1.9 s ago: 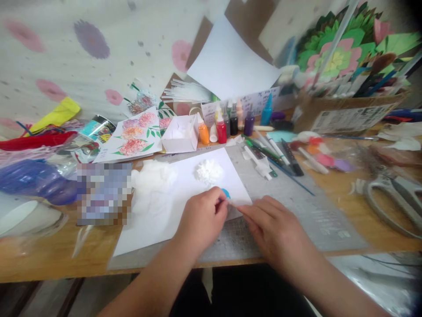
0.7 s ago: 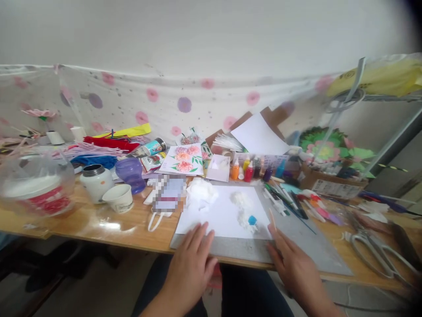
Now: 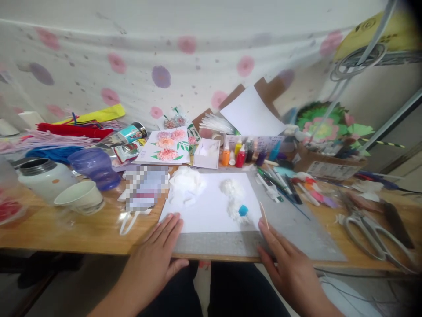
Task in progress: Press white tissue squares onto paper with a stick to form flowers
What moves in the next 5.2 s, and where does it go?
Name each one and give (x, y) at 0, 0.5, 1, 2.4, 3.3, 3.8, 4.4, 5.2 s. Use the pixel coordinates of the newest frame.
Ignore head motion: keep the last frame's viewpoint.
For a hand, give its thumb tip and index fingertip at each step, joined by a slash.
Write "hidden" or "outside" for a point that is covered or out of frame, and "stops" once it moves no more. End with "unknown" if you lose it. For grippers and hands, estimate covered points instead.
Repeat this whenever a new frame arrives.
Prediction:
thin wooden stick: (264, 217) (277, 216) (292, 217) (276, 226) (278, 217) (277, 220) (284, 215) (270, 224)
white tissue square: hidden hidden (249, 197) (250, 203) (248, 212) (247, 206) (254, 216) hidden
left hand: (185, 257)/(186, 223) (186, 204)/(189, 198) (249, 193)/(248, 196) (252, 202)/(248, 206) (247, 209)/(245, 212) (243, 203)/(239, 204) (249, 214)/(247, 218) (246, 205)/(247, 209)
right hand: (261, 249)/(260, 222) (274, 249)/(272, 221) (285, 215)/(274, 208) (279, 230)/(265, 218) (277, 221)/(267, 212) (277, 224)/(266, 213) (285, 220)/(276, 211) (272, 226)/(260, 219)

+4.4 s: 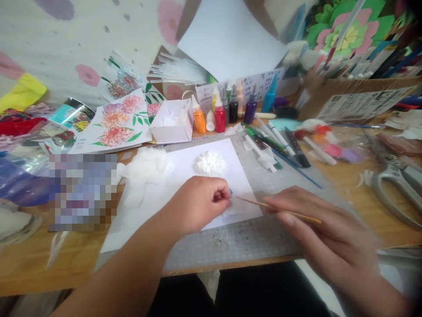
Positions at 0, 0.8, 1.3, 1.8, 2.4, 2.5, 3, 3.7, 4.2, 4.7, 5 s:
thin wooden stick: (277, 209) (256, 218) (256, 217) (266, 209) (269, 229) (267, 224) (269, 223) (277, 225) stops
white tissue square: hidden hidden hidden hidden hidden hidden hidden (159, 182) (165, 204) (160, 216) (163, 214)
left hand: (229, 202)/(226, 207) (222, 191)/(226, 195) (222, 198)/(231, 198) (220, 207)/(234, 212) (162, 186)/(167, 188) (133, 195)/(135, 195) (153, 188)/(157, 173) (152, 185)/(158, 190) (156, 212)/(155, 211) (149, 212)/(151, 213) (148, 218)/(157, 212)
right hand: (280, 214)/(262, 205) (259, 221)/(241, 213) (258, 220)/(241, 215) (271, 215)/(256, 210) (270, 229)/(252, 227) (272, 228)/(256, 225) (275, 228)/(260, 221) (281, 229)/(263, 223) stops

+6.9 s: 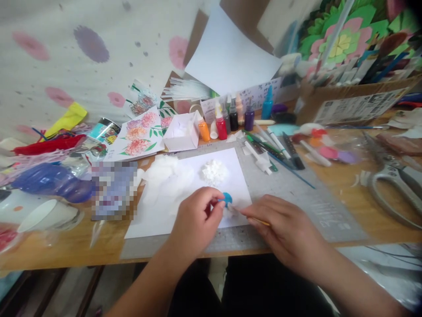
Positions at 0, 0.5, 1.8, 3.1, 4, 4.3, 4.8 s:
thin wooden stick: (251, 217) (262, 208) (269, 205) (265, 199) (272, 197) (261, 195) (268, 195)
left hand: (219, 203)/(223, 202) (178, 224)/(175, 209) (181, 200)/(180, 203) (229, 181)/(228, 187) (178, 228)/(180, 223) (173, 221)/(179, 222) (181, 219)/(179, 212)
right hand: (254, 220)/(239, 213) (263, 214)/(252, 207) (284, 196)/(273, 199) (262, 199)/(254, 201) (278, 192)/(273, 191) (260, 196)/(256, 191) (266, 198)/(259, 191)

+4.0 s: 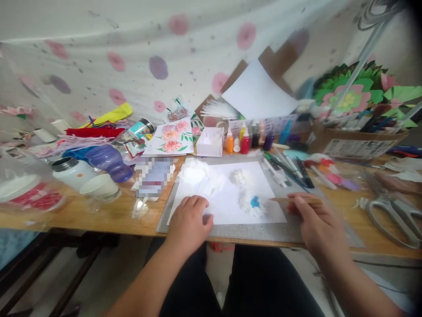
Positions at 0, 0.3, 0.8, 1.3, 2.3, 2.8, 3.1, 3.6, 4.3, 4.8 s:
thin wooden stick: (289, 200) (281, 197) (287, 197) (285, 204) (298, 201) (285, 200) (284, 200) (282, 198) hidden hidden
left hand: (206, 215)/(208, 211) (205, 207)/(208, 210) (212, 206)/(209, 201) (206, 206)/(209, 209) (261, 193)/(264, 197) (256, 181)/(258, 184) (246, 186)/(250, 189) (259, 220)/(264, 212) (196, 236)/(214, 223) (189, 255)/(193, 229)
right hand: (295, 196)/(289, 196) (281, 196)/(276, 194) (285, 198)/(279, 194) (286, 202)/(279, 204) (297, 205)/(291, 197) (283, 201)/(276, 198) (282, 198)/(276, 201) (285, 194)/(280, 197) (297, 232)/(273, 217) (289, 244)/(266, 227)

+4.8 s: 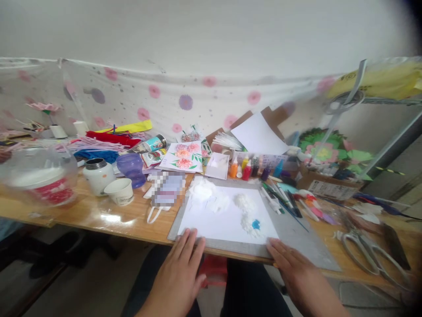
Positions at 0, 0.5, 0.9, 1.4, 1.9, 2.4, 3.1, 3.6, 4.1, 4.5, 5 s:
thin wooden stick: hidden hidden hidden hidden (239, 283) (258, 257) (280, 227) (264, 245) (263, 251) (272, 234) (264, 237)
white tissue square: hidden hidden hidden hidden hidden hidden (228, 201) (240, 227) (243, 234) (240, 233) hidden
left hand: (196, 265)/(204, 238) (196, 260)/(198, 232) (206, 258)/(215, 244) (206, 256)/(212, 233) (192, 217)/(196, 221) (216, 200)/(216, 194) (224, 198)/(223, 200) (239, 224)/(237, 228) (237, 231)/(239, 233) (232, 231)/(233, 229) (232, 230)/(234, 231)
right hand: (286, 263)/(266, 246) (289, 261)/(272, 247) (289, 256)/(276, 249) (289, 252)/(273, 238) (239, 277)/(226, 260) (287, 224)/(274, 216) (277, 228)/(272, 218) (259, 244)/(251, 238) (260, 249)/(252, 246) (267, 235)/(263, 229) (261, 240)/(254, 231)

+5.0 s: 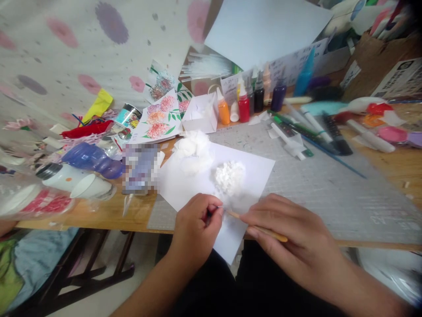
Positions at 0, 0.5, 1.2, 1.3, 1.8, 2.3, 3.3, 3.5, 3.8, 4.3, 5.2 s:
thin wooden stick: (257, 226) (253, 227) (257, 214) (256, 216) (263, 218) (256, 219) (258, 222) (258, 225) (258, 234) (260, 216) (261, 219)
white tissue square: hidden hidden hidden hidden hidden hidden (194, 181) (209, 197) (231, 210) (229, 208) hidden
left hand: (217, 209)/(221, 209) (208, 208)/(213, 206) (224, 239)/(229, 217) (223, 241)/(228, 220) (225, 239)/(227, 217) (186, 179)/(187, 172) (185, 180)/(186, 184) (196, 192)/(196, 197) (220, 206)/(221, 210) (219, 208)/(220, 213) (218, 228)/(227, 222)
right hand: (253, 229)/(237, 222) (247, 229)/(233, 224) (247, 216)/(236, 214) (245, 219)/(235, 217) (255, 220)/(243, 217) (252, 220)/(241, 221) (253, 223)/(240, 219) (252, 226)/(238, 225) (251, 234)/(235, 231) (255, 219)/(241, 216) (252, 220)/(238, 216)

